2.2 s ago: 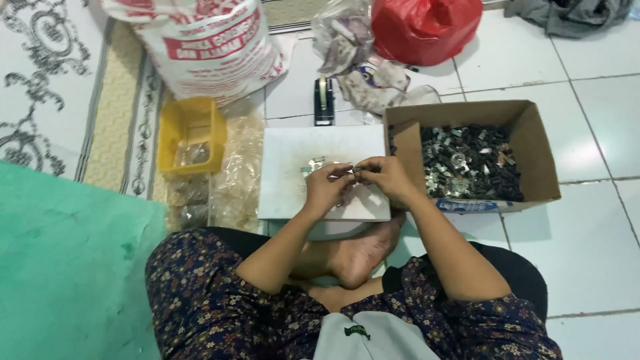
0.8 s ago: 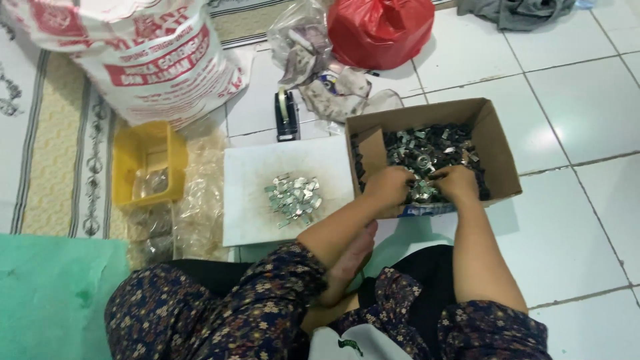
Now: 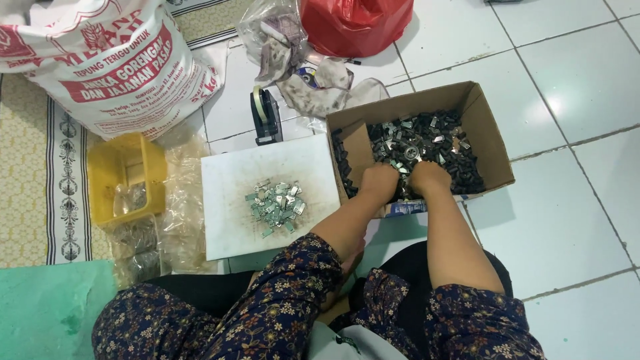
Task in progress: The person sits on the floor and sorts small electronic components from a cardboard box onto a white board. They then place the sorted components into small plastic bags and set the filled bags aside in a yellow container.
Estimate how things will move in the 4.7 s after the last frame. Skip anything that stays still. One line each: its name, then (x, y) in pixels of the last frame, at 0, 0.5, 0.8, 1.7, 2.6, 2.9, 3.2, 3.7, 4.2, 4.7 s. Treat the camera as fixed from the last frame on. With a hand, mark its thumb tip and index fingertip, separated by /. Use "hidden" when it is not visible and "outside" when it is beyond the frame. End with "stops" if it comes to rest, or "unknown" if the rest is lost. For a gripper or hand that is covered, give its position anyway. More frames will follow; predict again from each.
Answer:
small silver metal clips: hidden (399, 166) (400, 163) (301, 185) hidden hidden hidden hidden hidden hidden
left hand: (388, 178)/(386, 183) (397, 166)/(397, 162) (399, 166)/(395, 157) (298, 193)/(294, 182) (264, 176)/(263, 165) (364, 166)/(366, 157) (387, 177)/(386, 184) (384, 179)/(382, 182) (388, 173)/(389, 169) (398, 159)/(397, 152)
right hand: (419, 178)/(418, 182) (404, 170)/(407, 162) (401, 164)/(406, 157) (303, 185)/(307, 179) (352, 176)/(352, 160) (406, 179)/(409, 172) (413, 182)/(415, 181) (410, 178)/(411, 180) (406, 170)/(407, 167) (403, 165)/(403, 161)

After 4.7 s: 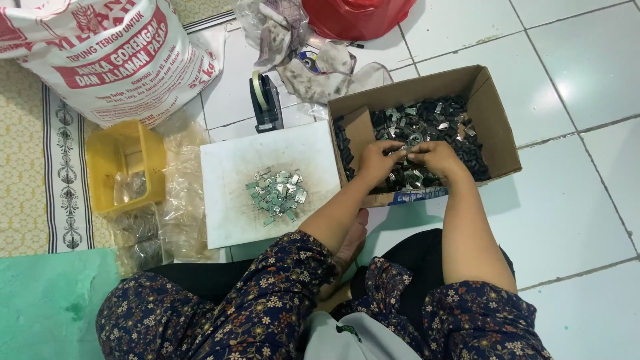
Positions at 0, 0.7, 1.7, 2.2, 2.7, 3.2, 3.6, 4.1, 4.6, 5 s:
small silver metal clips: (406, 149) (407, 141) (398, 140) (291, 181) hidden hidden hidden hidden hidden hidden
left hand: (403, 150)/(402, 143) (406, 144)/(402, 136) (394, 136)/(392, 132) (286, 187)/(285, 174) (250, 206)/(248, 189) (267, 221)/(262, 201) (268, 218)/(261, 201) (282, 195)/(285, 184) (398, 166)/(401, 156) (381, 185)/(381, 188)
right hand: (408, 157)/(408, 153) (406, 147)/(407, 145) (398, 143)/(400, 141) (298, 186)/(301, 181) (296, 189)/(291, 181) (289, 208)/(283, 184) (284, 220)/(276, 187) (296, 189)/(290, 175) (436, 159)/(440, 150) (419, 191)/(429, 179)

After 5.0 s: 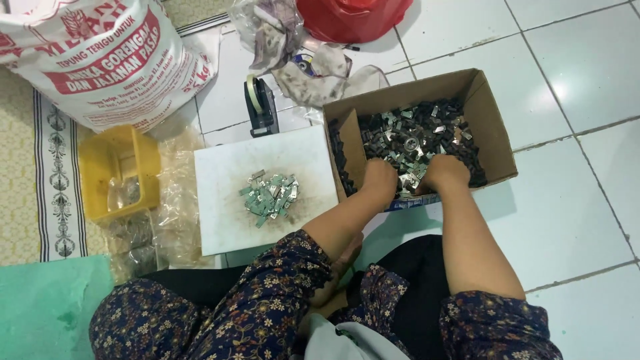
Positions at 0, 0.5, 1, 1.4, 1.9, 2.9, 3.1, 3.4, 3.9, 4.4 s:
small silver metal clips: hidden hidden hidden hidden hidden (407, 155) (406, 155) (407, 156) (404, 152) (292, 171)
left hand: (380, 183)/(380, 187) (389, 173)/(388, 180) (395, 164)/(395, 156) (389, 172)/(395, 165) (390, 172)/(389, 170) (396, 158)/(400, 150) (398, 158)/(401, 149) (402, 157)/(400, 152) (402, 156)/(399, 150) (288, 182)/(285, 171)
right hand: (419, 189)/(428, 178) (419, 181)/(416, 176) (426, 166)/(432, 160) (420, 170)/(418, 168) (416, 165)/(414, 169) (412, 157)/(416, 152) (412, 155)/(415, 151) (410, 155)/(414, 149) (407, 153)/(412, 147) (298, 174)/(301, 167)

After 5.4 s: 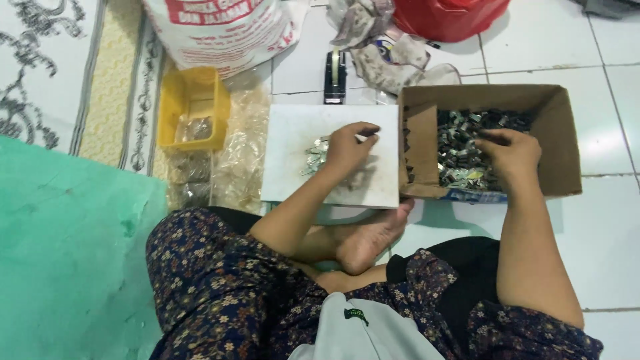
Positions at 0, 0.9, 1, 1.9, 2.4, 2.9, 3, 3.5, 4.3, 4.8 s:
small silver metal clips: hidden hidden hidden (463, 152) (463, 152) (468, 155) (471, 154) (475, 153) (484, 144) (485, 139)
left hand: (376, 136)/(379, 129) (449, 169)/(446, 171) (453, 168)/(450, 170) (456, 156)/(462, 148) (456, 155)/(461, 148) (457, 154)/(465, 150) (458, 155)/(467, 152) (472, 150)/(467, 146) (484, 139)/(476, 138) (481, 136)/(478, 136)
right hand: (475, 141)/(482, 134) (473, 168)/(472, 172) (468, 169)/(470, 173) (461, 181)/(461, 179) (456, 184)/(458, 181) (462, 178)/(461, 171) (469, 172)/(472, 166) (474, 160)/(481, 153) (483, 153)/(488, 146) (483, 142)/(492, 132)

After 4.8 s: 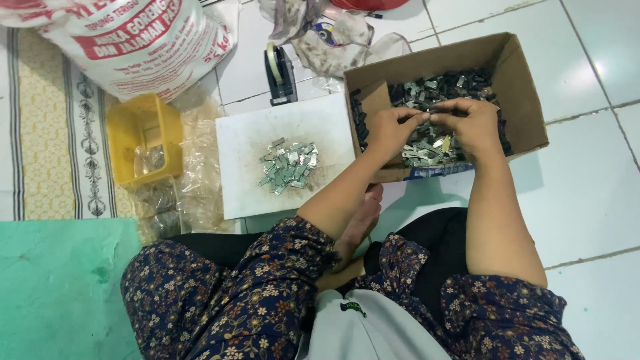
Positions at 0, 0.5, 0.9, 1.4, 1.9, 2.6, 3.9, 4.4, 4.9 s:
small clear plastic bag: hidden hidden hidden hidden hidden hidden (166, 213) (172, 223) (272, 255)
small silver metal clips: (428, 114) (305, 157) (266, 165) hidden hidden hidden hidden hidden hidden
left hand: (423, 113)/(422, 112) (304, 164)/(303, 154) (262, 175)/(260, 157) (254, 169)/(256, 155) (241, 174)/(240, 158) (154, 209)/(151, 198) (130, 192)/(159, 190) (143, 186)/(140, 178) (257, 260)/(252, 255)
right hand: (427, 118)/(434, 106) (307, 160)/(305, 143) (273, 170)/(273, 155) (284, 160)/(283, 147) (291, 161)/(289, 149) (192, 199)/(184, 192) (163, 208)/(158, 205) (197, 260)/(183, 250) (289, 244)/(287, 244)

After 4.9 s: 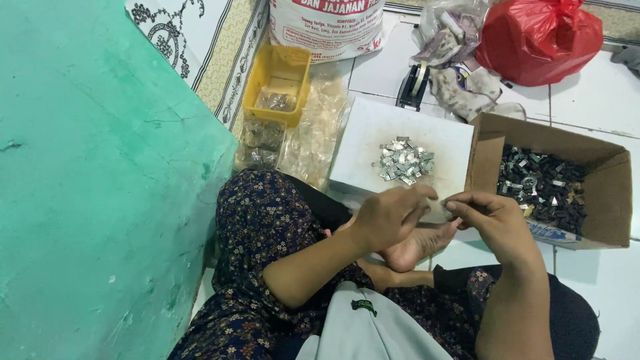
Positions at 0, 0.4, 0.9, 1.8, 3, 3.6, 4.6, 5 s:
small clear plastic bag: (436, 209) (433, 236) (416, 218) (407, 200) (352, 137) (365, 136) (374, 138) (383, 139)
left hand: (425, 207)/(431, 199) (413, 241)/(430, 240) (405, 218)/(395, 222) (407, 216)/(396, 191) (345, 153)/(354, 143) (369, 158)/(371, 149) (374, 151)/(374, 142) (381, 151)/(380, 140)
right hand: (451, 207)/(444, 207) (437, 235)/(431, 232) (432, 219)/(432, 218) (409, 195)/(418, 169) (392, 149)/(405, 128) (399, 165)/(404, 149) (417, 152)/(418, 141) (420, 133)/(429, 122)

